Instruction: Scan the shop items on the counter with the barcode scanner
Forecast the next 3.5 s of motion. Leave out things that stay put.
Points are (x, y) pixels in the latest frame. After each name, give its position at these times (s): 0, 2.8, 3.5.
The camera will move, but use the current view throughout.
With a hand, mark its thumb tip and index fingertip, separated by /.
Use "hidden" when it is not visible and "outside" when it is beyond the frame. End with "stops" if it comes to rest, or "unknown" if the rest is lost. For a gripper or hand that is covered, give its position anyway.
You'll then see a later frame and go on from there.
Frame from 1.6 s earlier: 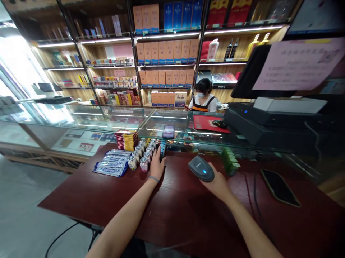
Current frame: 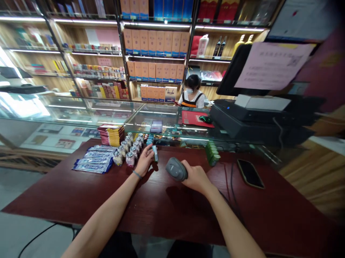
gray barcode scanner: (176, 170) hidden (186, 157)
left hand: (154, 151)/(152, 145) (165, 146)/(162, 142) (152, 150)/(150, 141)

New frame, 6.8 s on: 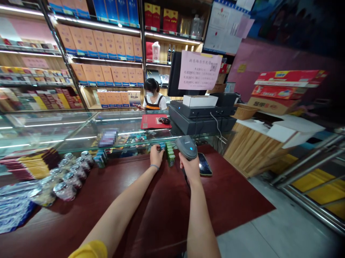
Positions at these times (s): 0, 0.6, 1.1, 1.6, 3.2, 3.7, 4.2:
gray barcode scanner: (187, 148) (167, 154) (152, 159) (138, 167) hidden (160, 155) hidden
small blue box: (100, 161) (100, 161) (100, 162) (101, 163) (106, 167) (119, 162) (155, 153)
left hand: (163, 150)/(160, 147) (154, 152)/(150, 147) (105, 164)/(100, 160) (106, 167)/(98, 156) (100, 165)/(102, 157) (118, 163)/(117, 158) (155, 155)/(153, 151)

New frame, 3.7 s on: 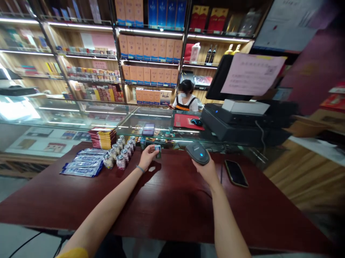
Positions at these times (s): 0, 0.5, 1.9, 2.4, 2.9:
gray barcode scanner: (198, 153) hidden hidden hidden (175, 154)
small blue box: (157, 150) (187, 150) (194, 150) stops
left hand: (159, 151)/(157, 146) (189, 152)/(187, 147) (188, 149)/(184, 144) (148, 146)/(144, 142) (146, 147)/(142, 139)

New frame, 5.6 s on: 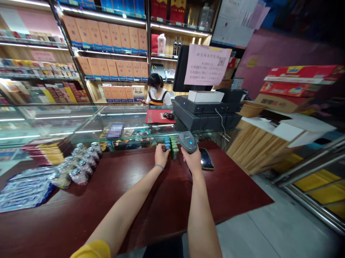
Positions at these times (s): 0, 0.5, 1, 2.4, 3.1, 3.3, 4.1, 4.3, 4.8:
gray barcode scanner: hidden hidden hidden (137, 153) (126, 173) (128, 174) (172, 153) (183, 152) (189, 152)
small blue box: (111, 145) (111, 145) (111, 145) (109, 147) (108, 162) (107, 161) (146, 150) (160, 150) (167, 151)
left hand: (170, 150)/(166, 147) (170, 150)/(166, 146) (150, 149)/(145, 144) (114, 148)/(108, 146) (107, 161)/(109, 156) (107, 161)/(110, 156) (150, 153)/(144, 150) (164, 154)/(157, 150) (169, 154)/(165, 150)

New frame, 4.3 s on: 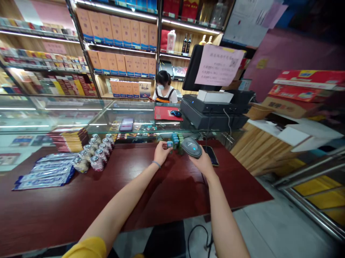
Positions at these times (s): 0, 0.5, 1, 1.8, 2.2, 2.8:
gray barcode scanner: (191, 148) (197, 148) (197, 147) (154, 148) (141, 159) (144, 162)
small pink candy jar: (98, 163) (98, 163) (98, 163) (98, 163) (96, 164) (105, 161)
left hand: (173, 148)/(167, 145) (177, 149)/(173, 146) (177, 150)/(173, 146) (116, 155)/(111, 150) (95, 162)/(86, 156) (102, 163)/(95, 153)
right hand: (189, 156)/(192, 148) (196, 155)/(198, 149) (194, 154)/(197, 148) (153, 156)/(155, 147) (139, 169)/(142, 159) (143, 170)/(145, 161)

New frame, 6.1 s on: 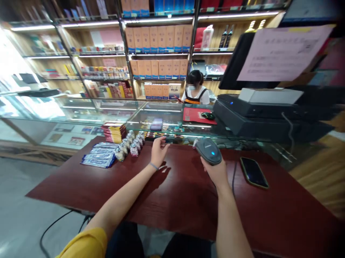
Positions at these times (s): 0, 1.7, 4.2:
gray barcode scanner: (208, 150) hidden (230, 150)
small pink candy jar: (135, 149) (141, 151) (198, 146)
left hand: (168, 145)/(165, 138) (138, 150)/(142, 143) (198, 150)/(197, 144)

